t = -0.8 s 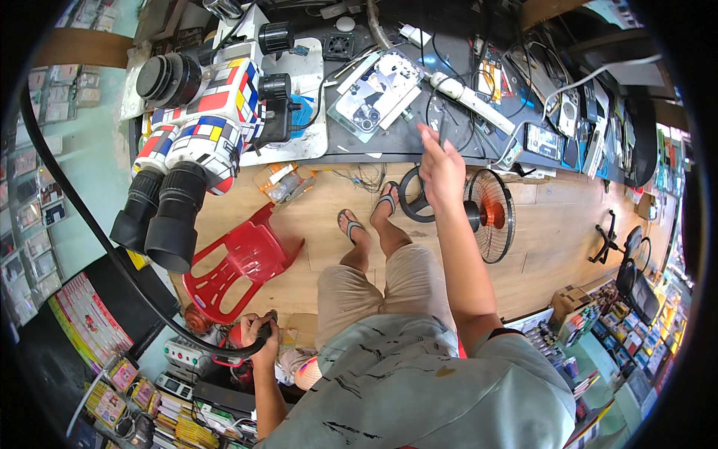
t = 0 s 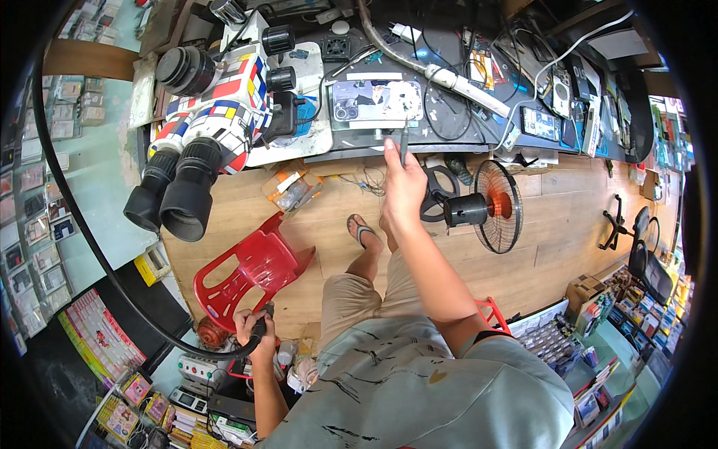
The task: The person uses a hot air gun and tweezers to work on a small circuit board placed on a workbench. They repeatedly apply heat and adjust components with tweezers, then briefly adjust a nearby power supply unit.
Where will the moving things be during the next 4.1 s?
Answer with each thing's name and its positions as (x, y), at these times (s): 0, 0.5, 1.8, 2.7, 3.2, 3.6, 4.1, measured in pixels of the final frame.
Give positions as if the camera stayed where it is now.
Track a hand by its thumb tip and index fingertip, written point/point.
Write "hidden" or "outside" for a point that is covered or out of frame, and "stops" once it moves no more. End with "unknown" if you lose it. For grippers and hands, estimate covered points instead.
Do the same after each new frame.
black hot air gun with hose: (261, 324) (261, 326) (277, 309) (277, 306) (279, 304) (279, 305) (275, 301)
gray pen-shaped scraper tool: (404, 146) (489, 195) (441, 126) (449, 138) (446, 138) (446, 136) (452, 145)
left hand: (267, 318)/(262, 314) (268, 322)/(263, 317) (283, 304)/(280, 301) (284, 301)/(281, 297) (285, 300)/(282, 297) (285, 299)/(282, 296) (280, 295)/(275, 293)
right hand: (388, 146)/(383, 148) (487, 205)/(474, 207) (460, 144)/(447, 118) (463, 155)/(452, 127) (461, 155)/(451, 127) (461, 152)/(451, 124) (465, 156)/(457, 136)

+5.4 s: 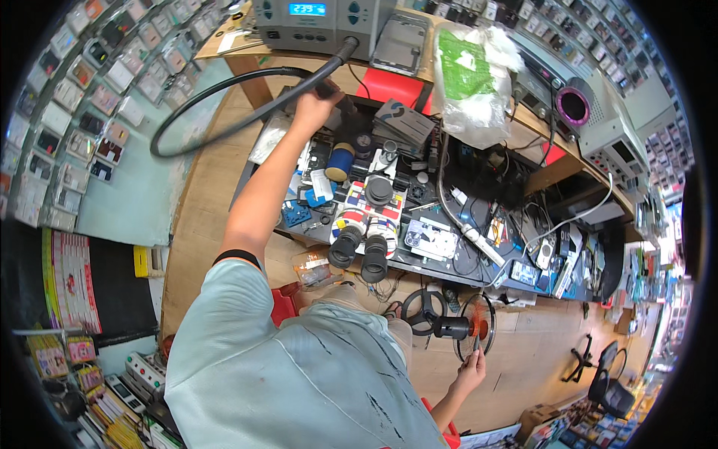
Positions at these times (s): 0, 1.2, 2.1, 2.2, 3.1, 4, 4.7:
gray pen-shaped scraper tool: (477, 345) (473, 329) (470, 335) stops
left hand: (341, 95)/(335, 93) (317, 111)/(301, 77) (311, 65)/(280, 18) (311, 65)/(277, 19) (311, 67)/(275, 20) (308, 58)/(276, 11) (307, 61)/(270, 15)
right hand: (477, 350)/(477, 343) (474, 335)/(474, 328) (470, 343)/(470, 335) stops

